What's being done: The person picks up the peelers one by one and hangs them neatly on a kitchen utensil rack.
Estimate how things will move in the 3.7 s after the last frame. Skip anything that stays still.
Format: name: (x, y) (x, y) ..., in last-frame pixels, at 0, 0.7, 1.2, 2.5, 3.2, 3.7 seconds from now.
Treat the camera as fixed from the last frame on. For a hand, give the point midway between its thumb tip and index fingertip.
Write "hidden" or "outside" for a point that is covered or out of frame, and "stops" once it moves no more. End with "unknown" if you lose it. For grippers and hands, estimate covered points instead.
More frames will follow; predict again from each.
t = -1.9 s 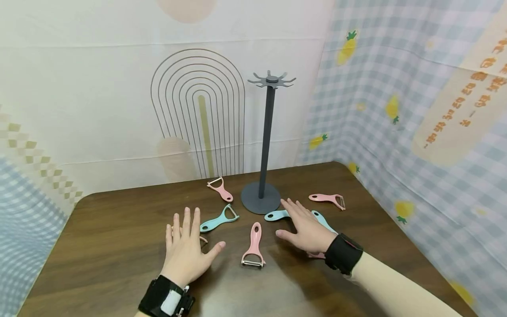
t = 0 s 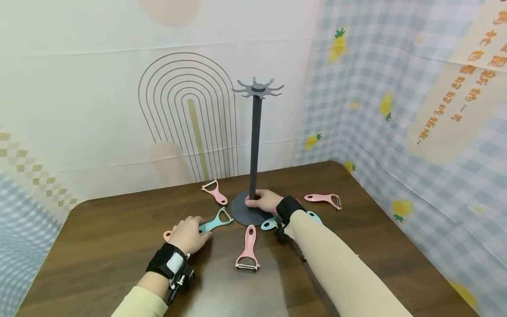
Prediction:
teal peeler: (215, 222) (215, 222) (215, 220) (223, 131) (227, 101) (229, 102)
left hand: (211, 227) (208, 229) (208, 228) (215, 120) (219, 85) (231, 79)

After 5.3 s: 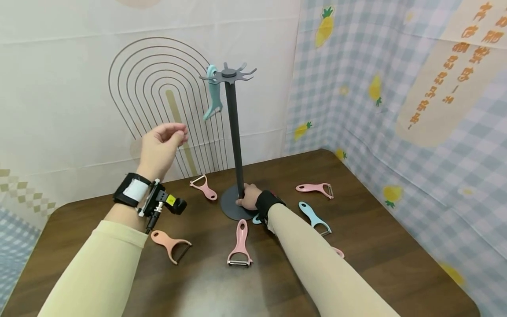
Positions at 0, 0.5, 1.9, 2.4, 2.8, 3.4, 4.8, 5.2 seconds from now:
pink peeler: (206, 189) (208, 190) (214, 202) (214, 195) (210, 169) (206, 101) (233, 55) (229, 61)
left hand: (187, 131) (205, 180) (210, 203) (209, 197) (214, 173) (210, 107) (224, 84) (222, 89)

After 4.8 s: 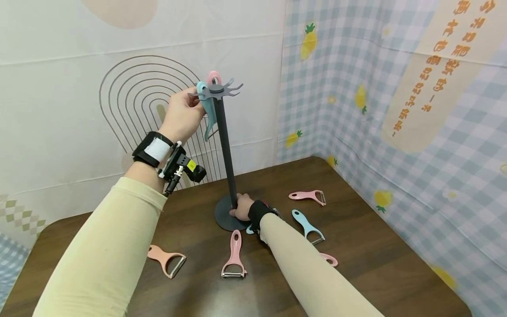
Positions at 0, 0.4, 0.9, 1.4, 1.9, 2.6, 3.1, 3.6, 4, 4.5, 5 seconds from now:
pink peeler: (214, 83) (210, 87) (213, 102) stops
orange peeler: (164, 258) (164, 258) (164, 258) (168, 260) (174, 253) (175, 255) (178, 253) (181, 253) (182, 253) (181, 255) (198, 247)
left hand: (212, 100) (212, 104) (180, 197) (163, 257) (172, 255) (176, 255) (176, 254) (176, 253) (174, 255) (177, 256) (195, 248)

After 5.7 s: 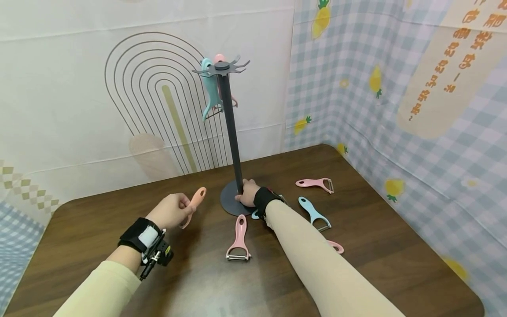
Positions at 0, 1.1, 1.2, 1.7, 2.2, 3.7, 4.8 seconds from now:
orange peeler: (195, 203) (187, 191) (182, 190) (166, 144) (173, 126) (198, 87) (198, 94)
left hand: (194, 209) (191, 201) (190, 197) (174, 154) (182, 131) (204, 98) (196, 112)

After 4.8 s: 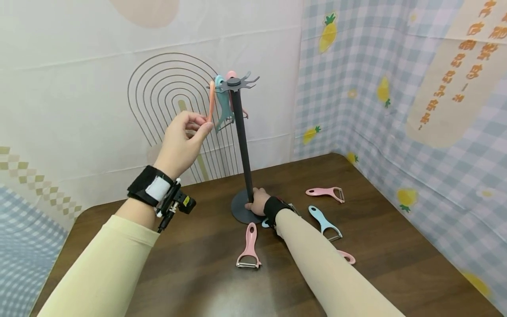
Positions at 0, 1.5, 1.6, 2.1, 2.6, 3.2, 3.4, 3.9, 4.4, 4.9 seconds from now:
pink peeler: (250, 246) (250, 246) (250, 245) (251, 245) (251, 242) (245, 245) (239, 240) (242, 212) (240, 183) (235, 141)
left hand: (209, 124) (244, 246) (245, 247) (250, 245) (253, 247) (242, 248) (237, 243) (240, 217) (240, 186) (233, 150)

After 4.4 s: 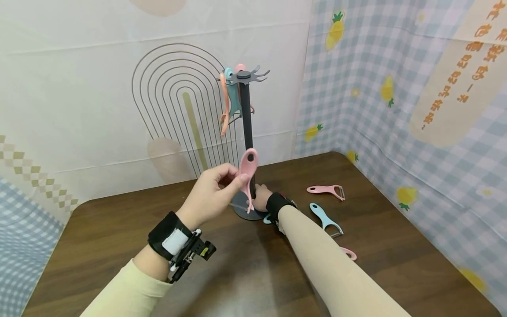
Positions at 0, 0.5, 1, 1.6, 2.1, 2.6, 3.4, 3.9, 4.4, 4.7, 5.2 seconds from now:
dark gray utensil rack: (248, 139) (250, 147) (248, 143) (247, 146) (246, 146) (245, 144) (234, 148) (236, 147) (232, 156) (231, 156) (238, 160)
pink peeler: (246, 178) (243, 136) (239, 128) (238, 111) (230, 109) (234, 110) (219, 118) stops
light blue peeler: (326, 219) (326, 219) (326, 219) (326, 219) (326, 219) (326, 219) (326, 219) (326, 219) (325, 221) (324, 222) (321, 207)
left hand: (248, 181) (243, 144) (241, 134) (238, 117) (230, 114) (234, 118) (200, 154) (249, 194) (249, 205) stops
right hand: (252, 195) (251, 200) (251, 199) (251, 200) (252, 200) (252, 196) (245, 200) (296, 196) (325, 212) (323, 215) (318, 201)

